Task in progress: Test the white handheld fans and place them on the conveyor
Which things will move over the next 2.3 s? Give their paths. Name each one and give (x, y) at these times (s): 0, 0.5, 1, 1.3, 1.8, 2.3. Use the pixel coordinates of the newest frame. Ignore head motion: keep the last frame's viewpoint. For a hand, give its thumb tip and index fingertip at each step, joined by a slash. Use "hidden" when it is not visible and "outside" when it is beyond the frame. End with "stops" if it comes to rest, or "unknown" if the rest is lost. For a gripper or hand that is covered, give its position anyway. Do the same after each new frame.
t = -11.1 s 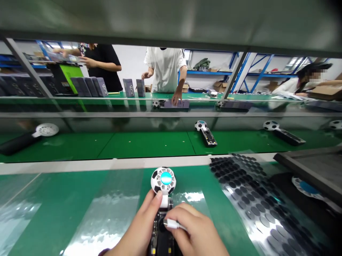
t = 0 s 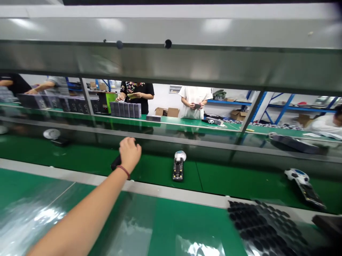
white soccer-pattern handheld fan: (121, 158) (139, 156) (184, 243) outside outside outside
left hand: (143, 146)/(140, 141) (135, 155)/(138, 158) (167, 211)/(185, 229) outside/(192, 242) outside outside

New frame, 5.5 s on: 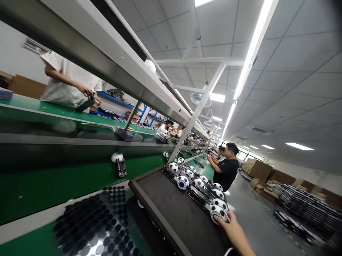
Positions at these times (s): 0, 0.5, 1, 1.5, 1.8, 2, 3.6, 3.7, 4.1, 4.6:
white soccer-pattern handheld fan: (213, 210) (158, 246) hidden hidden hidden hidden hidden hidden hidden hidden

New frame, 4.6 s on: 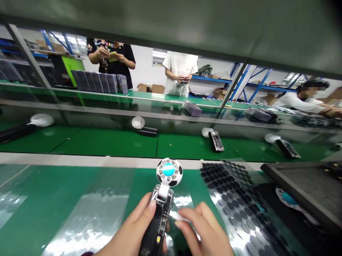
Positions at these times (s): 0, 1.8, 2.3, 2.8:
white soccer-pattern handheld fan: (162, 205) (140, 126) stops
white soccer-pattern handheld fan: (144, 127) (166, 128) (172, 136) (161, 215)
left hand: (157, 197)/(164, 200) (178, 131)/(175, 129) (172, 140)/(173, 138) (170, 255)/(178, 217)

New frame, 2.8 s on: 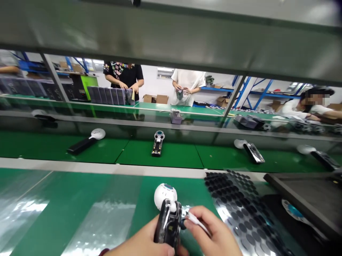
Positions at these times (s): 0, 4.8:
white soccer-pattern handheld fan: (168, 215) (180, 140)
white soccer-pattern handheld fan: (87, 141) (152, 145)
left hand: (177, 255)/(183, 223) (157, 141)/(155, 140)

